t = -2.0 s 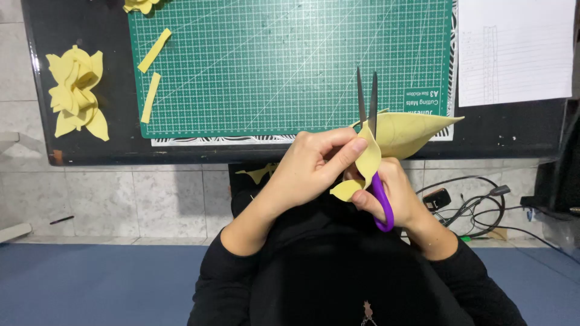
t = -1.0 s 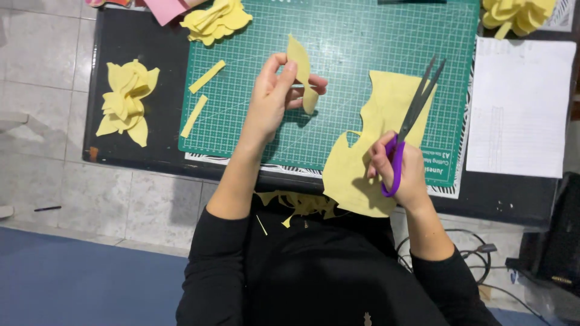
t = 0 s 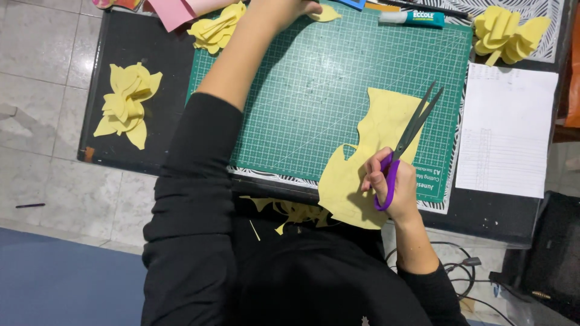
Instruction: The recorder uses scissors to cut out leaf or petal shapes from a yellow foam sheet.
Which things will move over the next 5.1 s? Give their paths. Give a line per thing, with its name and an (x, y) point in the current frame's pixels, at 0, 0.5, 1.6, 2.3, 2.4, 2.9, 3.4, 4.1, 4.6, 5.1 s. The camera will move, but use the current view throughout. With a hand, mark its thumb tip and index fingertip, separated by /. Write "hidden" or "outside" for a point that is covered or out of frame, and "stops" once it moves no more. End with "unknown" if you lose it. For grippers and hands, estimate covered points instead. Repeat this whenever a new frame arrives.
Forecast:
purple-handled scissors: (402, 147) (449, 157) (425, 165) (443, 129) (435, 127) (415, 156) (415, 159) (382, 216) (377, 203) (378, 202)
yellow foam sheet with traced outlines: (373, 151) (373, 151) (347, 190) (358, 130) (352, 142) (341, 134) (343, 129) (344, 127) (347, 134) (348, 136)
left hand: (318, 24)/(315, 16) (319, 175)/(316, 169) (304, 192)/(297, 197) (341, 180)/(348, 157) (353, 191)/(352, 166) (347, 184)/(340, 159) (360, 189)/(353, 150) (362, 173)/(342, 133) (363, 180)/(343, 134) (367, 180)/(344, 134)
right hand: (372, 173)/(371, 175) (436, 176)/(408, 174) (378, 195)/(398, 190) (390, 140)/(415, 149) (382, 142)/(406, 150) (375, 181)/(396, 184) (378, 180)/(398, 185) (364, 255)/(367, 235) (354, 244)/(364, 223) (354, 243)/(364, 223)

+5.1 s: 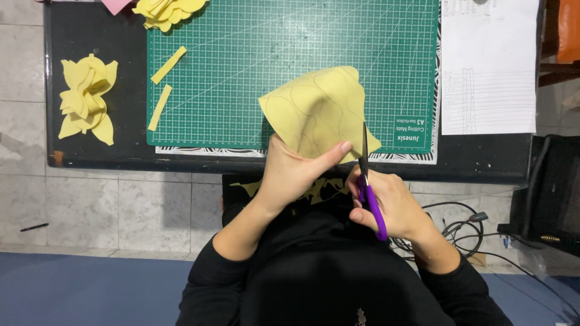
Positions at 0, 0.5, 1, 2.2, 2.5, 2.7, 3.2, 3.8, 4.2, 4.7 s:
yellow foam sheet with traced outlines: (317, 109) (317, 110) (316, 108) (311, 111) (309, 111) (312, 111) (313, 112) (313, 112) (312, 93) (317, 102)
left hand: (349, 153)/(318, 106) (348, 154)/(321, 109) (351, 152)/(323, 110) (342, 158)/(309, 117) (340, 159)/(309, 114) (341, 161)/(308, 113) (343, 162)/(316, 112) (320, 146)/(310, 103) (340, 157)/(320, 107) (341, 157)/(324, 110)
right hand: (345, 221)/(355, 197) (346, 218)/(363, 205) (348, 218)/(354, 203) (355, 215)/(350, 209) (352, 218)/(355, 214) (356, 220)/(353, 213) (361, 221)/(359, 213) (353, 220)/(362, 217) (363, 220)/(359, 211) (354, 225)/(354, 204)

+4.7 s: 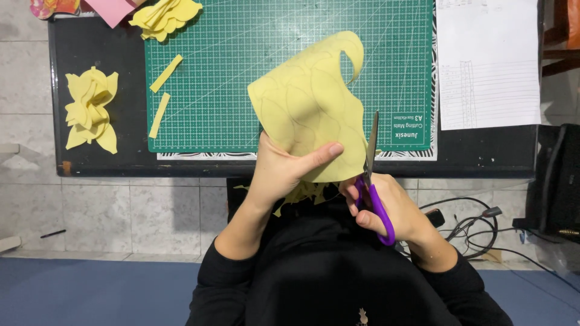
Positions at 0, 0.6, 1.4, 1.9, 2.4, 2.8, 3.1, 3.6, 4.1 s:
yellow foam sheet with traced outlines: (311, 102) (312, 103) (314, 106) (315, 107) (318, 110) (319, 108) (320, 109) (325, 112) (325, 115)
left hand: (337, 156)/(318, 110) (336, 159)/(318, 113) (336, 166)/(322, 114) (333, 165)/(321, 112) (336, 163)/(322, 115) (338, 167)/(326, 119) (336, 167)/(326, 120) (334, 170)/(330, 124) (333, 170)/(330, 130)
right hand: (353, 224)/(355, 203) (356, 220)/(359, 209) (363, 230)/(362, 214) (360, 228)/(369, 217) (362, 229)/(375, 219) (365, 230)/(369, 214) (363, 230)/(373, 216) (367, 231)/(374, 211) (368, 231)/(381, 214)

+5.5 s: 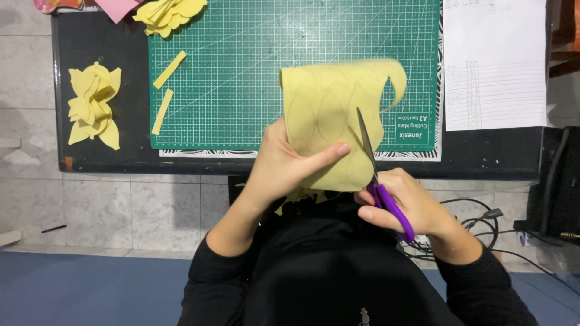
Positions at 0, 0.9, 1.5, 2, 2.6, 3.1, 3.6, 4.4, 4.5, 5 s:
purple-handled scissors: (375, 174) (372, 168) (374, 164) (368, 163) (379, 153) (374, 154) (373, 152) (377, 156) (377, 158) (375, 164)
yellow foam sheet with traced outlines: (334, 113) (333, 118) (337, 119) (335, 124) (331, 96) (328, 97) (325, 97) (329, 101) stops
left hand: (344, 157)/(337, 121) (352, 160)/(336, 135) (354, 162)/(340, 140) (327, 152)/(326, 124) (352, 151)/(337, 125) (352, 150)/(332, 117) (351, 151)/(328, 114) (352, 155)/(332, 120) (353, 157)/(338, 125) (347, 159)/(336, 133)
right hand: (356, 216)/(376, 210) (345, 206)/(354, 207) (342, 208)/(358, 202) (341, 212)/(358, 206) (341, 203)/(359, 196) (367, 195)/(378, 191) (378, 199)/(387, 195) (354, 201)/(369, 195) (354, 203)/(369, 196) (356, 205)/(372, 202)

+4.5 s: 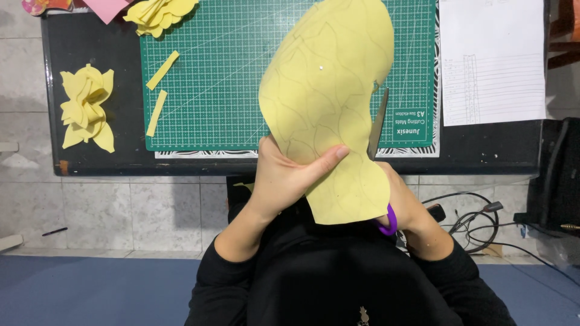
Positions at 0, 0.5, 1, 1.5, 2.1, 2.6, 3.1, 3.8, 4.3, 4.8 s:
purple-handled scissors: (373, 156) (372, 161) (372, 164) (371, 164) (373, 166) (375, 167) stops
yellow foam sheet with traced outlines: (324, 101) (325, 102) (331, 104) (331, 104) (338, 109) (340, 111) (345, 110) (349, 107) (348, 109) (356, 112)
left hand: (348, 156)/(332, 123) (342, 158)/(330, 132) (342, 162)/(332, 137) (341, 163)/(331, 137) (343, 161)/(332, 134) (341, 164)/(330, 136) (342, 160)/(330, 133) (344, 163)/(332, 131) (343, 162)/(330, 132) (346, 169)/(336, 135)
right hand: (351, 202)/(365, 194) (353, 204)/(369, 200) (356, 209)/(367, 198) (356, 212)/(372, 202) (352, 210)/(365, 198) (359, 208)/(379, 208) (358, 210)/(369, 197) (362, 207)/(382, 203) stops

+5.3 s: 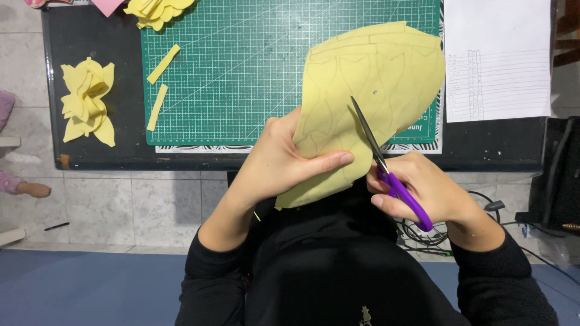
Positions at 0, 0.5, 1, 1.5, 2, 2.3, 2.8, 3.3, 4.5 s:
purple-handled scissors: (382, 164) (378, 161) (376, 156) (378, 153) (376, 159) (381, 159) (384, 161) (386, 155) (357, 162)
yellow foam sheet with traced outlines: (360, 107) (356, 99) (355, 102) (362, 103) (365, 114) (372, 117) (373, 119) (351, 124) (332, 102)
left hand: (348, 162)/(338, 129) (347, 151)/(337, 106) (350, 153)/(340, 115) (343, 149)/(324, 93) (333, 142)/(336, 59) (336, 142)/(352, 52) (335, 143)/(357, 52) (323, 107)/(344, 46) (327, 116)/(326, 124)
right hand: (370, 203)/(390, 197) (363, 204)/(375, 195) (353, 198)/(351, 198) (352, 192)/(360, 191) (384, 205)/(379, 190) (390, 208)/(385, 190) (382, 209)/(395, 192) (381, 204)/(394, 193) (355, 205)/(351, 201)

